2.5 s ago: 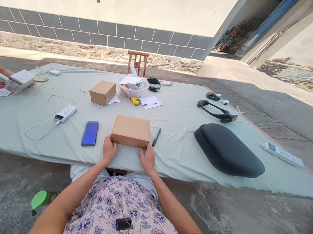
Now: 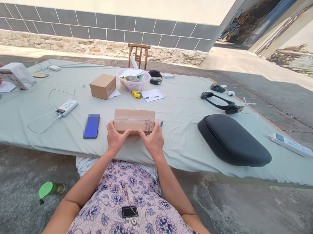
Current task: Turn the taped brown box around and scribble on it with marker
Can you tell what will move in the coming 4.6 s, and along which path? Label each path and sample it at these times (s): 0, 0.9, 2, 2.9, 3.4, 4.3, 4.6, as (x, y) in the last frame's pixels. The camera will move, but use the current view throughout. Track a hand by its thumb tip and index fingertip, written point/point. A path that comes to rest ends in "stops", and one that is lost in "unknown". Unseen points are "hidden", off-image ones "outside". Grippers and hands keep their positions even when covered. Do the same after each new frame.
left hand: (129, 129)/(115, 121) (117, 131)/(116, 126) (114, 132)/(114, 132) (119, 134)/(111, 127) (114, 132)/(111, 126) (119, 135)/(114, 129) (112, 136)/(111, 126)
right hand: (139, 129)/(154, 121) (147, 133)/(147, 127) (148, 137)/(149, 138) (145, 139)/(148, 135) (149, 139)/(148, 134) (145, 140)/(146, 135) (151, 135)/(149, 133)

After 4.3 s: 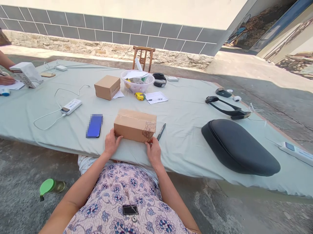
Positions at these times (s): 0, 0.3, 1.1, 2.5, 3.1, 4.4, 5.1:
taped brown cardboard box with scribbles: (135, 125) (136, 125) (140, 122) (134, 122) (138, 135) (137, 126) (138, 125)
left hand: (121, 136)/(116, 129) (114, 136)/(114, 126) (119, 137)/(122, 138) (119, 122)/(119, 122) (122, 134)/(120, 116) (130, 138)/(127, 133) (126, 141)/(122, 127)
right hand: (147, 142)/(148, 137) (154, 137)/(152, 135) (154, 124)/(150, 121) (146, 131)/(148, 124) (153, 141)/(156, 122) (148, 139)/(147, 140) (150, 143)/(147, 143)

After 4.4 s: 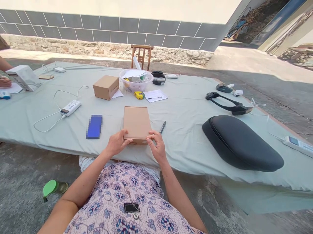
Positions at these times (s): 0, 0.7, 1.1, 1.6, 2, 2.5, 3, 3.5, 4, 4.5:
taped brown cardboard box with scribbles: (137, 125) (137, 124) (138, 128) (139, 131) (139, 127) (140, 123) (141, 123) (141, 123) (143, 127) (137, 124)
left hand: (130, 137)/(127, 133) (127, 141)/(121, 127) (125, 145)/(123, 131) (124, 148)/(123, 136) (124, 145)/(123, 133) (124, 141)/(126, 132) (130, 119)/(120, 109) (137, 124)/(127, 112) (137, 134)/(127, 117) (129, 127)/(122, 122)
right hand: (148, 138)/(147, 139) (151, 142)/(148, 142) (150, 149)/(149, 146) (149, 151)/(153, 140) (148, 148)/(150, 138) (146, 144)/(147, 138) (154, 123)/(162, 113) (150, 124)/(156, 114) (160, 117)/(158, 113) (150, 130)/(151, 125)

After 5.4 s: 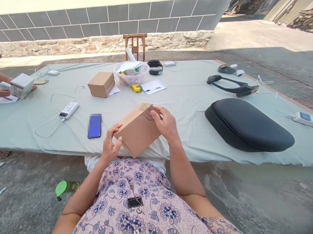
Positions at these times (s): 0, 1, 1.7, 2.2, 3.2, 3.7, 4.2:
taped brown cardboard box with scribbles: (138, 129) (136, 134) (136, 133) (137, 134) (136, 132) (137, 112) (137, 109)
black marker pen: hidden hidden (163, 120) (188, 121) (181, 123) (169, 122) (167, 123)
left hand: (119, 136)/(118, 130) (118, 140)/(116, 133) (114, 139)/(114, 131) (115, 138)/(114, 129) (115, 136)/(115, 128) (125, 114)/(125, 110) (109, 114)/(106, 107)
right hand: (152, 111)/(153, 108) (155, 121)/(154, 115) (157, 127)/(158, 126) (177, 123)/(182, 117) (172, 124)/(172, 118) (170, 128)/(165, 122) (172, 130)/(169, 121)

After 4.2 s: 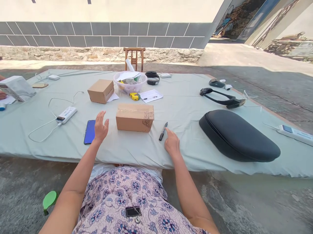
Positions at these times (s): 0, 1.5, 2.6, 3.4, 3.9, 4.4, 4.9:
smartphone with blue screen: (89, 132) (103, 137) (137, 131) (94, 136) stops
left hand: (107, 120)/(105, 112) (99, 131)/(97, 133) (128, 126)/(125, 128) (91, 129)/(88, 131) (106, 124)/(101, 117) (142, 125)/(140, 112) (137, 120)/(141, 116)
right hand: (169, 138)/(165, 129) (176, 139)/(177, 133) (143, 155)/(140, 146) (153, 146)/(146, 144) unknown

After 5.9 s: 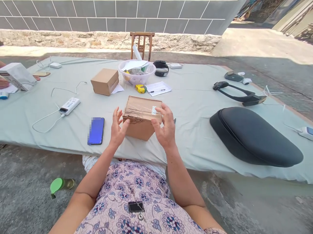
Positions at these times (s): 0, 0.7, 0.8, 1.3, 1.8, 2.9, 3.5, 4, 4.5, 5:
taped brown cardboard box with scribbles: (142, 118) (144, 118) (144, 118) (144, 119) (142, 118) (141, 123) (137, 123) (137, 123) (138, 122) (143, 118)
left hand: (128, 119)/(120, 107) (140, 116)/(136, 108) (137, 116)/(136, 108) (130, 117)/(130, 106) (130, 124)/(126, 114) (146, 139)/(145, 147) (136, 126)/(127, 115) (131, 124)/(129, 117) (128, 125)/(133, 117) (141, 138)/(143, 123)
right hand: (153, 119)/(155, 108) (148, 118)/(150, 112) (150, 119)/(150, 113) (155, 122)/(156, 108) (151, 130)/(155, 119) (158, 128)/(158, 122) (150, 129)/(149, 123) (154, 129)/(150, 125) (153, 132)/(150, 129) (145, 136)/(142, 133)

